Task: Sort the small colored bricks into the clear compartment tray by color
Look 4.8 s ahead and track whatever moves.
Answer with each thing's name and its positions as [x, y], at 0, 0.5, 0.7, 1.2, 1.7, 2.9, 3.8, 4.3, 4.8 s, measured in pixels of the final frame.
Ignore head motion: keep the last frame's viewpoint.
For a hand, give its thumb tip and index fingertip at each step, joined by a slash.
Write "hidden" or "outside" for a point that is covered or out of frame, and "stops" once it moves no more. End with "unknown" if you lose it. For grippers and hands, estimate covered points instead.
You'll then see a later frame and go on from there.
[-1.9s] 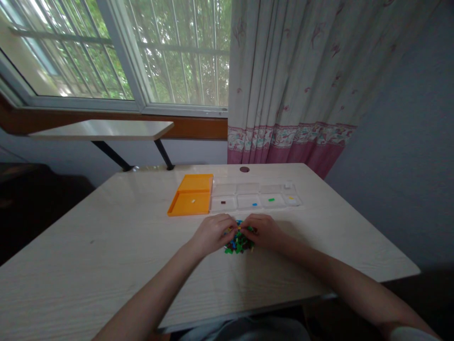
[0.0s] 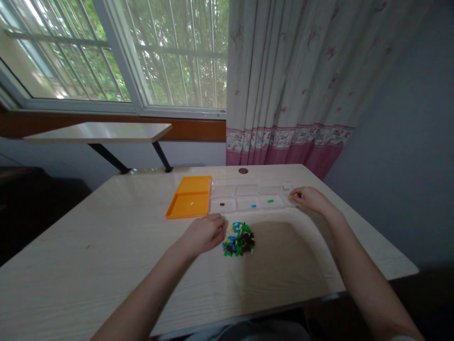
small blue brick: hidden hidden hidden [239, 231] [254, 210] [257, 204] stops
green brick: hidden hidden hidden hidden hidden hidden [249, 216] [255, 207] [269, 196]
left hand: [222, 232]/[224, 232] [238, 230]/[235, 235] [239, 233]/[235, 238] [242, 233]/[233, 241] [224, 258]/[226, 255] [226, 239]/[230, 237] [225, 231]/[226, 233] [222, 236]/[223, 239] [219, 234]/[217, 238]
right hand: [293, 196]/[291, 197] [244, 231]/[238, 226] [241, 235]/[238, 232] [243, 236]/[240, 235] [258, 213]/[255, 213] [262, 199]/[261, 199] [252, 219]/[249, 215] [259, 210]/[257, 206] [273, 198]/[270, 196]

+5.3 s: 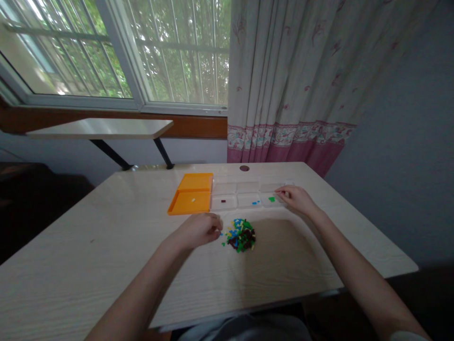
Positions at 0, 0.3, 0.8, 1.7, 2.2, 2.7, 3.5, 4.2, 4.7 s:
small blue brick: [221, 233] [226, 230] [235, 225] [256, 203] [261, 197] [257, 203] [257, 203] hidden hidden
dark brown brick: hidden hidden hidden hidden hidden hidden [240, 221] [222, 201] [222, 201]
left hand: [216, 232]/[220, 235] [216, 232]/[218, 236] [227, 228]/[230, 230] [230, 236]/[230, 237] [232, 238]/[231, 240] [232, 234]/[233, 238] [237, 223]/[239, 225] [219, 204]/[221, 202] [219, 204]/[219, 203]
right hand: [280, 194]/[275, 193] [269, 201]/[265, 201] [243, 233]/[240, 230] [258, 206]/[255, 205] [265, 200]/[262, 198] [261, 199]/[259, 199] [246, 224]/[245, 223] [250, 224]/[252, 223] [249, 226]/[251, 225]

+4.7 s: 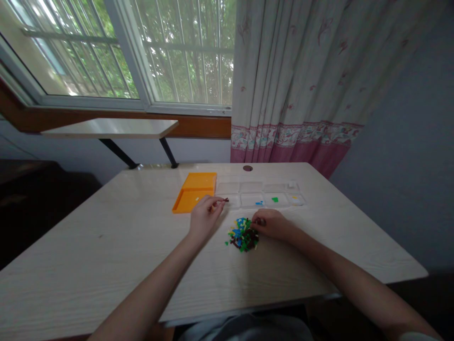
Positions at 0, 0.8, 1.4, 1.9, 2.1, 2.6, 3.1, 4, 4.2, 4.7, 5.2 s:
long green brick: hidden [246, 222] [247, 216] [257, 204] [259, 203] [276, 194] [281, 198] stops
blue brick: hidden hidden hidden hidden hidden hidden [234, 211] [257, 209] [261, 204] stops
left hand: [223, 203]/[224, 202] [243, 226]/[244, 225] [238, 219]/[242, 214] [236, 226]/[248, 221] [237, 225]/[245, 220] [233, 218]/[237, 217] [233, 212]/[234, 207] [230, 218]/[231, 222] [228, 221]/[231, 222] [232, 223]/[232, 224] [231, 223]/[232, 225]
right hand: [253, 226]/[254, 224] [252, 226]/[250, 223] [252, 219]/[250, 217] [262, 207]/[260, 204] [264, 206]/[261, 203] [281, 197]/[278, 194] [285, 193]/[280, 187] [258, 212]/[256, 209] [264, 206]/[261, 203] [265, 205]/[261, 201] [268, 199]/[264, 192]

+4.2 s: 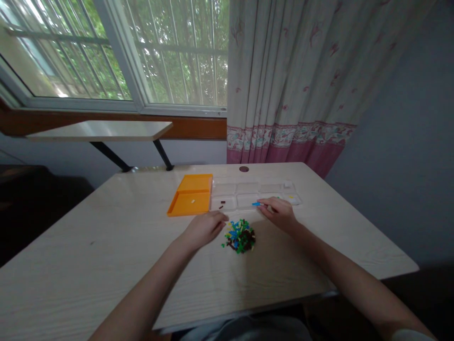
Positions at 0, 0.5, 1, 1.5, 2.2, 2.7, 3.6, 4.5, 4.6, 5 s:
small yellow brick: hidden hidden hidden [240, 223] [254, 210] [260, 205] [288, 194] hidden hidden hidden
left hand: [224, 223]/[227, 224] [228, 225]/[228, 226] [227, 225]/[228, 227] [239, 223]/[237, 225] [228, 225]/[228, 227] [229, 229]/[229, 231] [239, 224]/[242, 222] [238, 225]/[240, 226] stops
right hand: [260, 207]/[257, 204] [260, 206]/[257, 202] [264, 199]/[260, 192] [244, 226]/[241, 223] [258, 211]/[256, 212] [263, 206]/[261, 206] [292, 193]/[289, 194] [249, 225]/[245, 227] stops

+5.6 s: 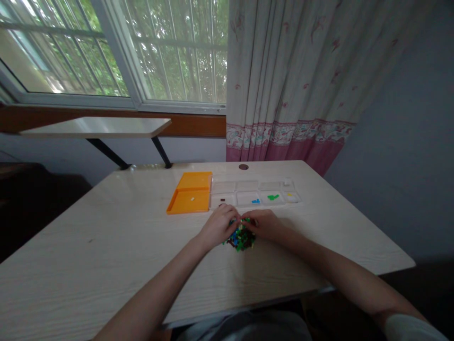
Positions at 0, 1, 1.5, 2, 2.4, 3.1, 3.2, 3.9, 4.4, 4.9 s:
small white brick: [240, 219] [228, 207] [225, 203] [189, 199] stops
left hand: [240, 221]/[241, 221] [225, 209]/[227, 208] [221, 205]/[221, 204] [187, 197]/[187, 199] [208, 204]/[209, 203] [237, 225]/[238, 223] [237, 225]/[239, 224] [239, 226]/[241, 226] [237, 222]/[239, 222] [232, 219]/[234, 219]
right hand: [244, 223]/[242, 222] [254, 218]/[249, 218] [254, 220]/[247, 219] [254, 220]/[248, 221] [254, 221]/[250, 221] [245, 222]/[245, 226] [244, 222]/[244, 226] [243, 224]/[243, 228] [244, 224]/[242, 221] [251, 215]/[249, 215]

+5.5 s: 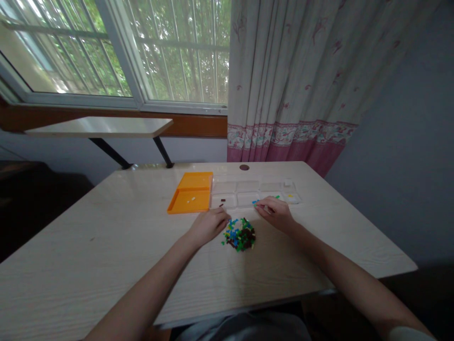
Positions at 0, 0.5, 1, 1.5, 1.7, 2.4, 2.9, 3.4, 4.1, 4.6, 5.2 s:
small green brick: [255, 206] [256, 206] [279, 195] [277, 199] [277, 199] [277, 199] [277, 199] [277, 199] [277, 199] hidden hidden
tiny blue brick: hidden hidden hidden hidden hidden hidden hidden [235, 220] [241, 221] [256, 204] [256, 204]
left hand: [227, 221]/[232, 221] [227, 219]/[228, 221] [224, 218]/[226, 219] [224, 218]/[225, 219] [223, 217]/[225, 218] [224, 217]/[226, 219] [226, 218]/[227, 221] [233, 218]/[234, 220] [239, 223]/[240, 224] [226, 218]/[226, 220] [225, 221]/[234, 219]
right hand: [258, 208]/[255, 207] [259, 207]/[256, 207] [283, 194]/[280, 194] [284, 194]/[281, 195] [281, 194]/[278, 195] [253, 224]/[251, 225] [251, 226]/[249, 227] [249, 223]/[247, 223] [245, 226]/[244, 226] [258, 207]/[255, 206] [260, 205]/[256, 205]

